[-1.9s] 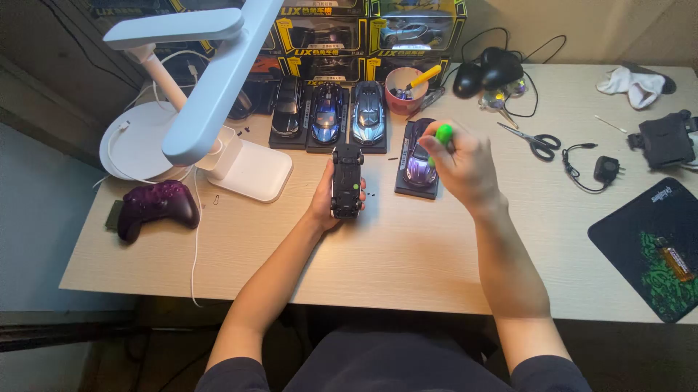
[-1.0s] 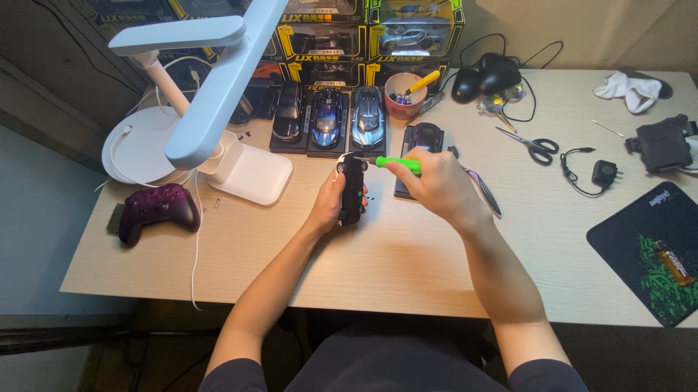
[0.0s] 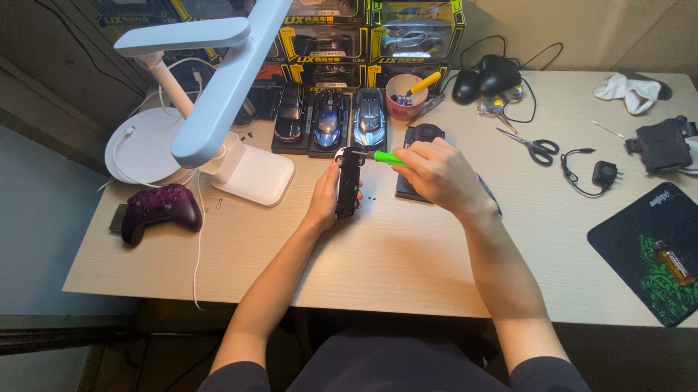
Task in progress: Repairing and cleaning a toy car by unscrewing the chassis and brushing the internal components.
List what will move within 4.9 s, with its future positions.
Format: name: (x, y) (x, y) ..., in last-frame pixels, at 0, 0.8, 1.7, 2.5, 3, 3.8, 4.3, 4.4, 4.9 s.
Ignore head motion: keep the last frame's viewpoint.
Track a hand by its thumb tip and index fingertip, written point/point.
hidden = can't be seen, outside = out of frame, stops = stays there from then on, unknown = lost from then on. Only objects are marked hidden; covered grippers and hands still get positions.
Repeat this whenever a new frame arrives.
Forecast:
green-handled screwdriver: (384, 157) (407, 166) (405, 159) (378, 160) (367, 176) (367, 174) (362, 175) (359, 173) (354, 173)
white toy car body: (337, 174) (342, 170) (332, 170) (319, 171) (323, 167) (321, 166) (320, 167) (313, 164) (309, 163)
black toy car chassis: (349, 183) (349, 177) (344, 184) (334, 186) (329, 175) (327, 171) (326, 172) (320, 168) (315, 169)
left hand: (335, 163)/(354, 167) (345, 178)/(349, 158) (328, 168)/(345, 153) (340, 167)/(334, 152) (336, 168)/(327, 150) (333, 168)/(323, 149) (331, 170)/(321, 151) (325, 166)/(313, 148) (322, 165)/(309, 148)
right hand: (395, 165)/(395, 155) (379, 167)/(402, 172) (385, 147)/(396, 165) (388, 161)/(381, 158) (377, 179)/(373, 188) (363, 177)/(368, 162) (357, 181)/(357, 170) (368, 183)/(361, 181) (368, 173)/(356, 167)

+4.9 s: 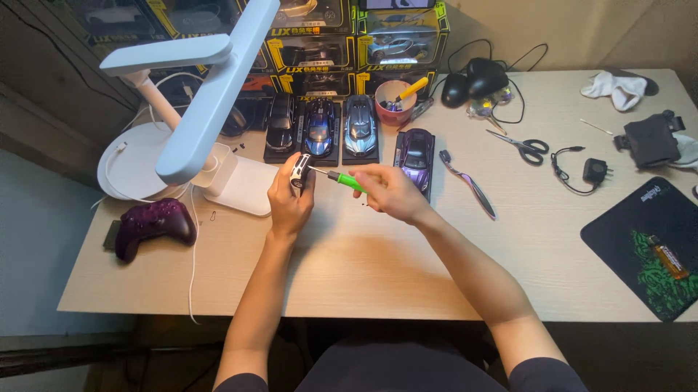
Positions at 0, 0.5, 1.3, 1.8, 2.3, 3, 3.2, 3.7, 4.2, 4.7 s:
white toy car body: (299, 170) (301, 169) (308, 172) (304, 171) (300, 171) (295, 171) (296, 171) (296, 171) (291, 170) (268, 171)
left hand: (312, 171)/(299, 155) (313, 171)/(299, 154) (321, 174)/(310, 157) (316, 173)/(305, 156) (313, 172)/(300, 156) (321, 174)/(291, 149) (324, 176)/(295, 151) (319, 171)/(295, 152) (308, 168)/(292, 151) (294, 159)/(289, 156)
right hand: (358, 178)/(346, 172) (363, 168)/(348, 170) (354, 186)/(354, 192) (355, 187)/(351, 190) (352, 189)/(351, 193) (352, 182)/(350, 177) (353, 182)/(353, 178) (356, 183)/(353, 186) (354, 188)/(348, 183) (359, 177)/(361, 189)

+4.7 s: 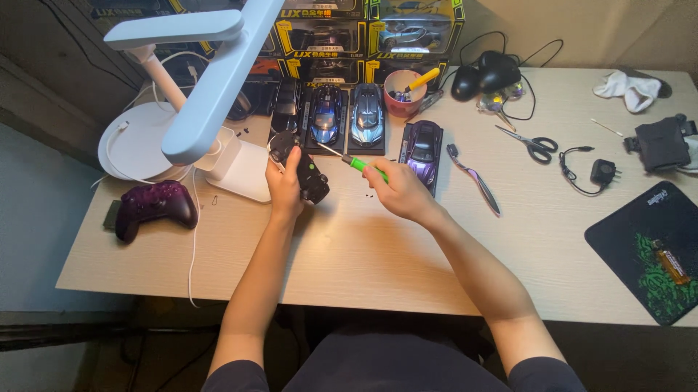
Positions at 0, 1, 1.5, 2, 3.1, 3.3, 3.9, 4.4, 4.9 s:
green-handled screwdriver: (357, 163) (364, 177) (352, 191) (348, 194) (346, 188) (346, 190) (344, 195) (343, 189) (345, 187)
white toy car body: (274, 159) (272, 154) (271, 151) (282, 148) (278, 150) (282, 148) (288, 149) (278, 146) (276, 146)
black toy car chassis: (301, 168) (296, 156) (295, 157) (302, 159) (298, 155) (302, 154) (303, 157) (296, 154) (295, 154)
left hand: (300, 148)/(295, 145) (285, 150)/(304, 143) (299, 152)/(299, 146) (312, 160)/(304, 151) (306, 149)/(302, 145) (299, 151)/(300, 143) (298, 161)/(296, 136) (282, 150)/(292, 135) (279, 151)/(290, 136)
right hand: (367, 169)/(367, 182) (375, 179)/(371, 187) (359, 195)/(364, 198) (354, 198)/(360, 204) (353, 190)/(352, 196) (356, 192)/(354, 198) (351, 195)/(355, 214) (352, 183)/(343, 191) (353, 196)/(355, 166)

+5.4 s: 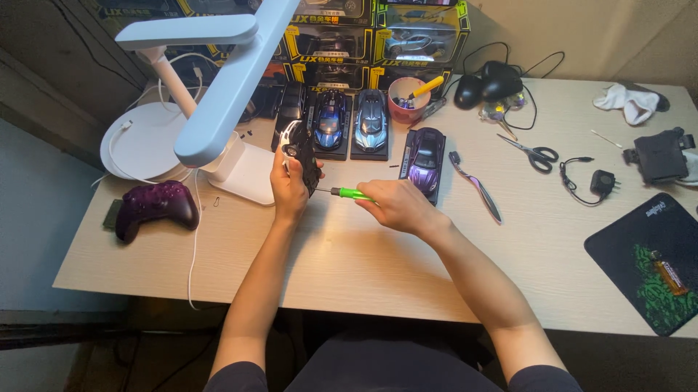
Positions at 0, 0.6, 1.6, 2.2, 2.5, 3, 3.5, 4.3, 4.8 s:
green-handled screwdriver: (349, 193) (349, 193) (355, 188) (419, 151) (426, 150) (440, 150) (451, 197) (436, 211) (435, 211)
white toy car body: (286, 150) (285, 152) (281, 152) (345, 168) (353, 180) (342, 166) (355, 219) (375, 238) (375, 238)
black toy car chassis: (303, 158) (303, 158) (299, 156) (347, 179) (350, 192) (349, 186) stops
left hand: (294, 158)/(296, 136) (294, 153)/(293, 134) (292, 152)/(289, 135) (350, 184)/(340, 155) (358, 198)/(356, 168) (348, 182)/(335, 151) (356, 236)/(353, 205) (366, 211)/(360, 190) (344, 192)/(340, 174)
right hand: (360, 201)/(354, 188) (358, 202)/(354, 190) (370, 185)/(379, 208) (434, 152)/(434, 173) (443, 154)/(444, 174) (458, 158)/(459, 173) (464, 202)/(462, 199) (442, 221)/(447, 207) (437, 221)/(444, 205)

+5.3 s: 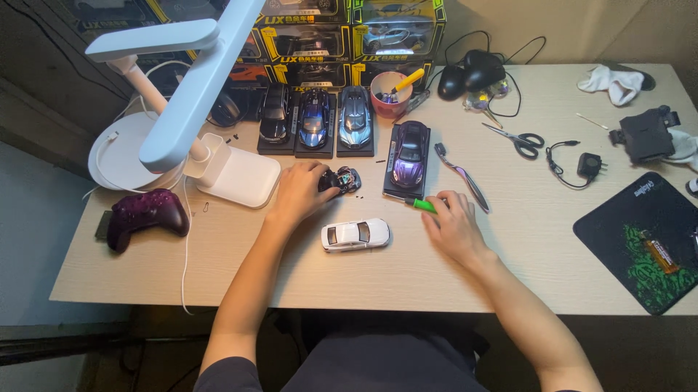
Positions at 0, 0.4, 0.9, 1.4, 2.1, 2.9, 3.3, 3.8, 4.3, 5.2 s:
green-handled screwdriver: (421, 204) (421, 202) (422, 203) (422, 204) hidden hidden (439, 211) stops
black toy car chassis: (336, 183) (336, 183) (336, 183) (333, 184) (313, 171) (366, 122) (359, 126) (361, 132) (369, 132) (361, 133)
small black plastic car part: hidden (408, 237) (421, 248) stops
left hand: (335, 191)/(327, 169) (403, 253)/(402, 227) (422, 261)/(411, 237) (335, 197)/(321, 173) (310, 191)/(296, 169) (369, 153)/(352, 128) (364, 154)/(352, 129) (364, 157)/(350, 131) (372, 158)/(356, 132) (366, 162)/(349, 132)
right hand: (423, 216)/(428, 201) (424, 214)/(430, 193) (423, 215)/(430, 193) (422, 213)/(428, 192) (378, 187)/(379, 179) (373, 136)/(378, 108) (368, 141)/(377, 104) (376, 138)/(396, 96) (383, 140)/(405, 95) (373, 145)/(393, 98)

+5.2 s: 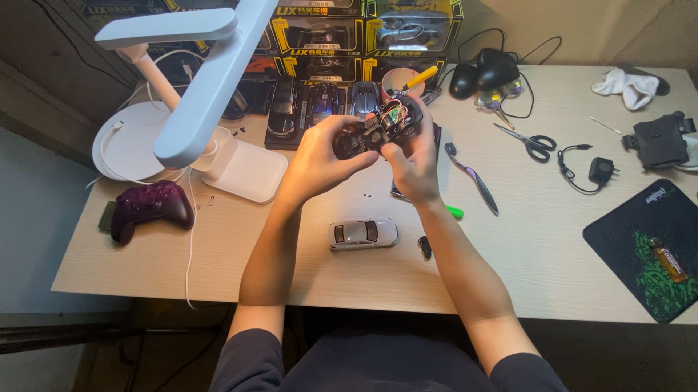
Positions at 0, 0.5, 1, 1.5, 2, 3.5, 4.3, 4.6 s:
black toy car chassis: (377, 128) (375, 132) (370, 140) (370, 134) (369, 138) (367, 151) (372, 144) (370, 145)
left hand: (379, 158)/(362, 126) (375, 169)/(358, 138) (373, 185)/(352, 159) (369, 166)/(351, 135) (371, 177)/(348, 152) (371, 194)/(352, 165) (379, 179)/(363, 142) (379, 185)/(363, 144)
right hand: (386, 141)/(409, 92) (383, 148)/(403, 96) (377, 160)/(387, 103) (375, 153)/(392, 103) (365, 162)/(380, 105) (368, 171)/(376, 118) stops

